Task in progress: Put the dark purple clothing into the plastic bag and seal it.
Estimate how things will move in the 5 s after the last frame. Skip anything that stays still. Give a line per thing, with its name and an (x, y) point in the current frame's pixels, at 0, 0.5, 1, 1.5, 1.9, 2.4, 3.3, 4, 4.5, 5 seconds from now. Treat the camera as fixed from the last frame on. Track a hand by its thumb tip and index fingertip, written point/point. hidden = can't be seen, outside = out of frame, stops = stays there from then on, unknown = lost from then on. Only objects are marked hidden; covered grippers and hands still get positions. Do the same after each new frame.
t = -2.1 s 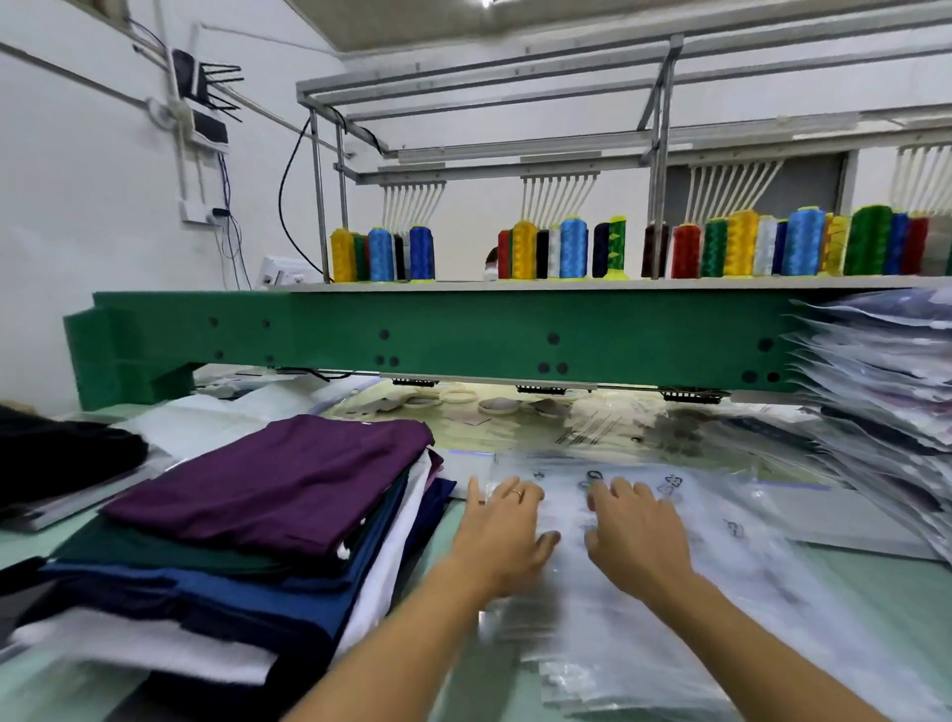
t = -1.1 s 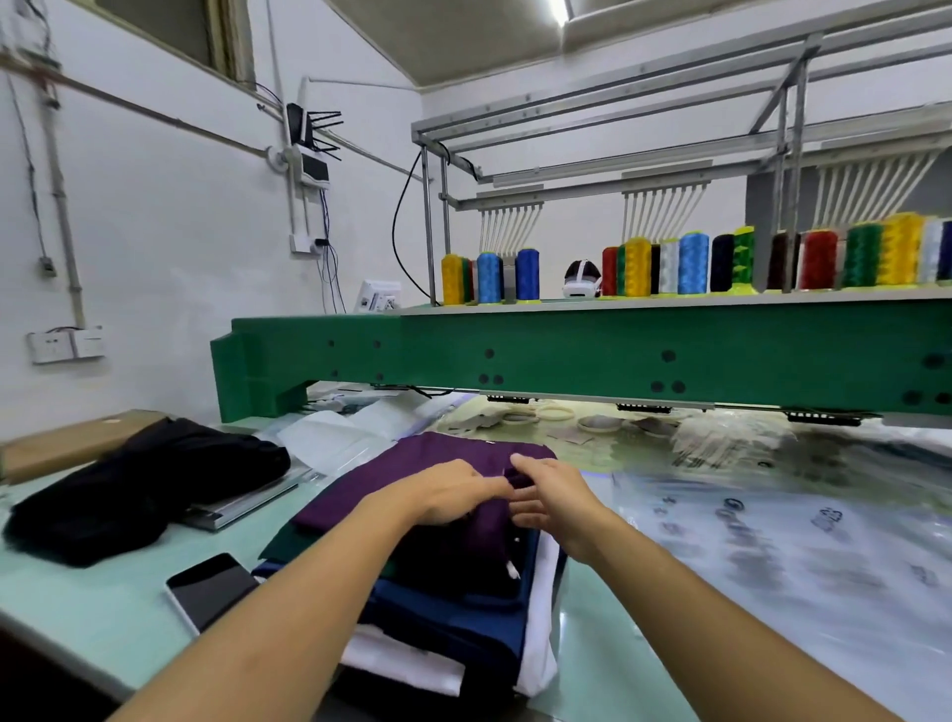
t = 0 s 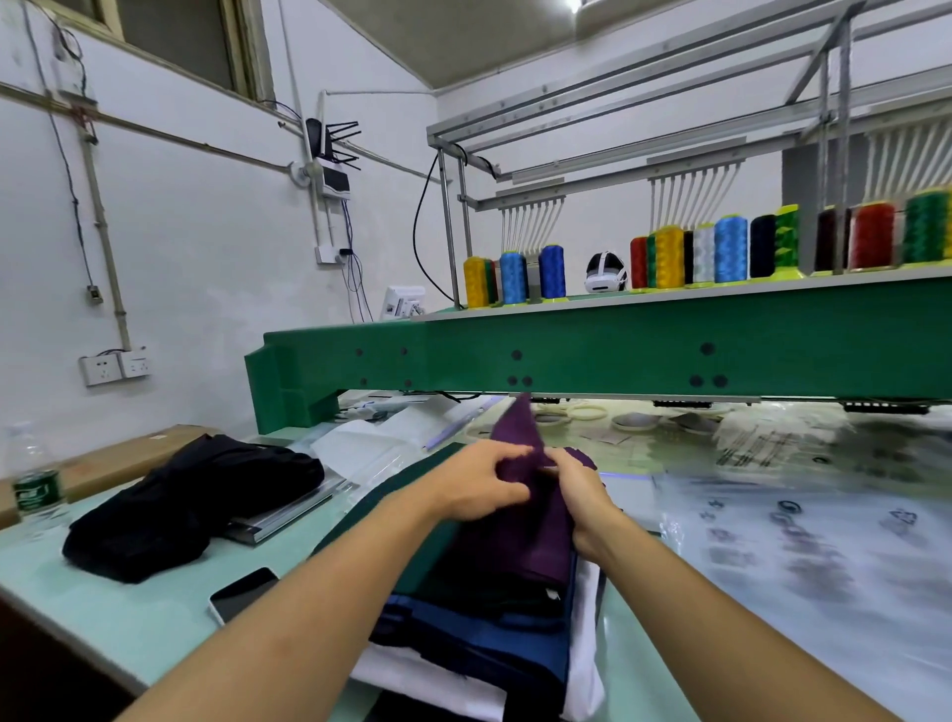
dark purple garment: (524, 506) (542, 503) (718, 539) outside outside outside outside outside outside outside
clear plastic bag: (818, 573) (818, 573) (818, 573) (818, 573) (911, 632) (928, 633) (919, 622) (903, 596) (869, 591) (893, 593)
left hand: (529, 494)/(537, 490) (536, 467)/(512, 464) (751, 501)/(725, 439) (824, 639)/(799, 595) (812, 592)/(768, 602) (851, 637)/(822, 634) (931, 603)/(870, 608) (880, 479)/(895, 498) (806, 550)/(805, 508) (894, 499)/(856, 525)
right hand: (538, 455)/(525, 470) (548, 494)/(544, 453) (722, 460)/(702, 459) outside outside outside outside outside/(893, 597) outside/(870, 569) (947, 581)/(883, 535)

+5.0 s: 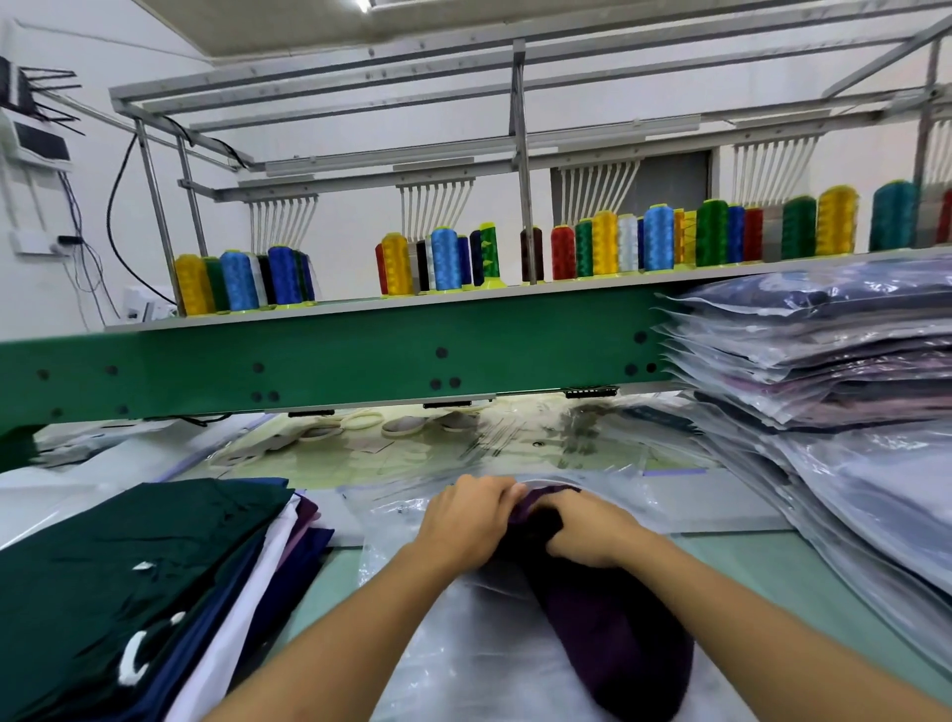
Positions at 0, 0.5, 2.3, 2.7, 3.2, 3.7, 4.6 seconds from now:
dark purple garment: (602, 603) (581, 607) (488, 524) (480, 536) (473, 543) (476, 551) (499, 578)
clear plastic bag: (498, 573) (506, 583) (460, 523) (466, 538) (464, 557) (464, 565) (486, 588)
left hand: (520, 483)/(499, 511) (529, 496)/(507, 524) (518, 521)/(530, 513) (514, 600)/(510, 561) (457, 606)/(444, 599) (418, 601)/(403, 593) (421, 544)/(423, 528)
right hand: (556, 545)/(527, 513) (583, 588)/(580, 583) (476, 574)/(474, 546) (558, 607)/(539, 582) (585, 590)/(594, 575) (647, 588)/(604, 577) (580, 519)/(573, 514)

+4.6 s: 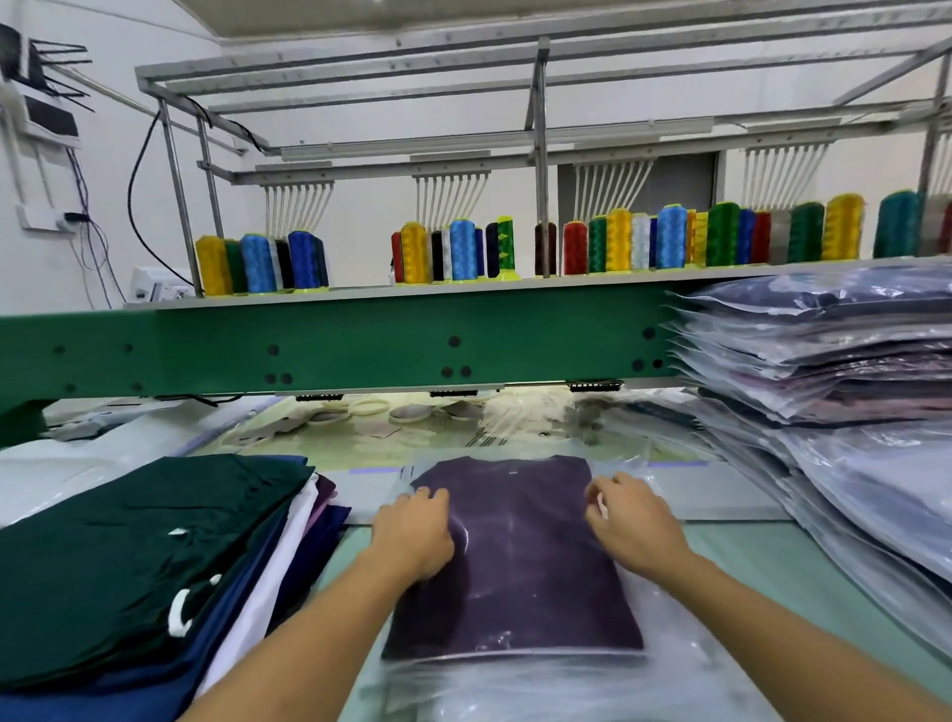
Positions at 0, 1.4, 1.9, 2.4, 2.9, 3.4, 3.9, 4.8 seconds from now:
dark purple garment: (513, 554) (514, 550) (507, 553) (504, 555) (532, 555) (536, 549) (496, 543) (495, 535)
clear plastic bag: (513, 554) (514, 550) (507, 553) (504, 555) (532, 555) (536, 549) (496, 543) (495, 535)
left hand: (439, 520)/(440, 506) (485, 507)/(470, 473) (486, 586)/(450, 544) (427, 561)/(414, 542) (478, 591)/(485, 552) (472, 564)/(465, 543) (410, 547)/(395, 536) (374, 555)/(369, 545)
right hand: (591, 500)/(584, 496) (536, 492)/(542, 458) (538, 592)/(544, 547) (569, 561)/(572, 531) (512, 611)/(506, 596) (469, 585)/(477, 581) (523, 578)/(530, 579) (610, 544)/(616, 547)

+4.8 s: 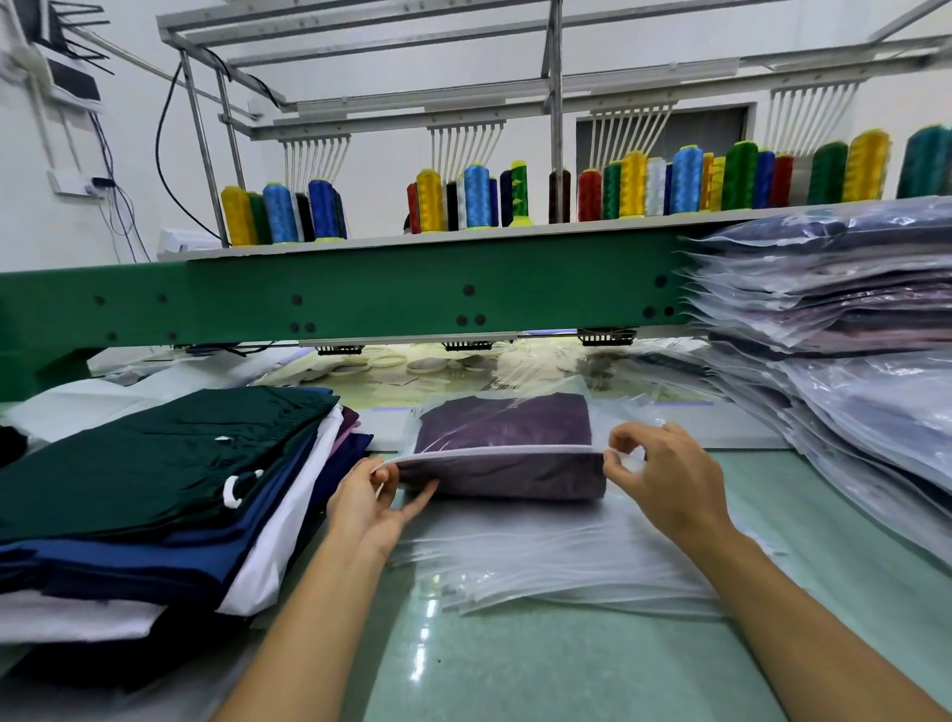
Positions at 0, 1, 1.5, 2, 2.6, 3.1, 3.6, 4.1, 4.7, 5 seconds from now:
dark purple garment: (506, 447) (527, 444) (539, 403) (563, 314) (734, 389) outside outside outside outside outside
clear plastic bag: (506, 447) (527, 448) (538, 409) (561, 325) (732, 399) outside outside outside outside outside
left hand: (396, 464)/(390, 456) (483, 449)/(463, 431) (485, 370)/(503, 322) (505, 283)/(527, 256) (603, 350)/(595, 314) (882, 353)/(846, 303) (871, 381)/(832, 314) outside outside outside/(924, 361)
right hand: (612, 454)/(618, 456) (592, 460)/(589, 462) (614, 420)/(619, 423) (613, 407)/(612, 422) (835, 285)/(831, 284) outside outside outside outside outside

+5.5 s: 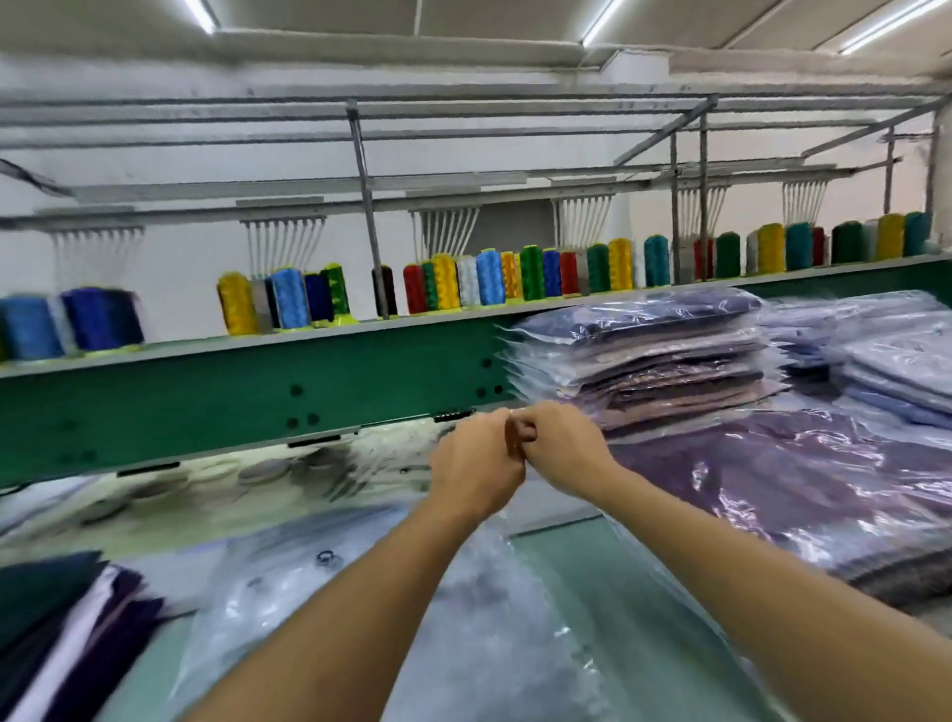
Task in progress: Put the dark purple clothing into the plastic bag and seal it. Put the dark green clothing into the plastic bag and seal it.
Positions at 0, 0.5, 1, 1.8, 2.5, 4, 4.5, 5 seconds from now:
clear plastic bag: (402, 618) (402, 618) (392, 615) (378, 594) (393, 603) (378, 611) (358, 619) (359, 619)
left hand: (511, 445)/(509, 446) (345, 632)/(324, 616) (315, 629)/(298, 638) (283, 607)/(279, 604) (324, 608)/(320, 606) (280, 609)/(242, 648) (254, 613)/(261, 616) (278, 631)/(285, 599)
right hand: (536, 440)/(544, 448) (367, 612)/(370, 609) (400, 582)/(414, 571) (402, 585)/(401, 560) (413, 570)/(417, 554) (438, 556)/(436, 562) (374, 591)/(379, 579) (387, 580)/(372, 570)

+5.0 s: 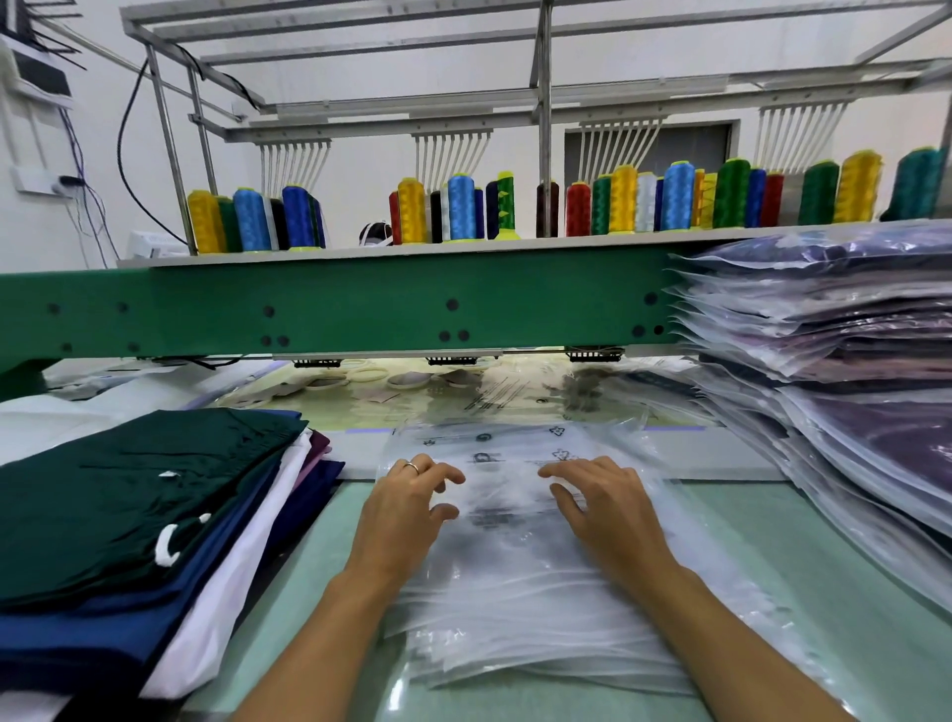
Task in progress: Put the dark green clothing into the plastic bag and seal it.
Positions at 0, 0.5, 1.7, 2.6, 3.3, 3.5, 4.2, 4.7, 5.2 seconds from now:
dark green garment: (131, 496) (131, 496) (131, 496) (63, 490) (88, 469) (102, 452) (126, 483) (214, 412) (466, 411)
left hand: (454, 506)/(462, 480) (409, 502)/(452, 449) (480, 534)/(485, 508) (274, 480)/(284, 448) (105, 461)/(87, 481) (117, 449)/(118, 450) outside (200, 493)/(248, 497) (416, 513)/(422, 490)
right hand: (557, 486)/(544, 473) (579, 494)/(558, 460) (534, 525)/(553, 533) (346, 476)/(331, 479) (212, 452)/(219, 472) (174, 409)/(169, 439) (215, 470)/(181, 445) (260, 409)/(260, 410) (473, 407)/(478, 408)

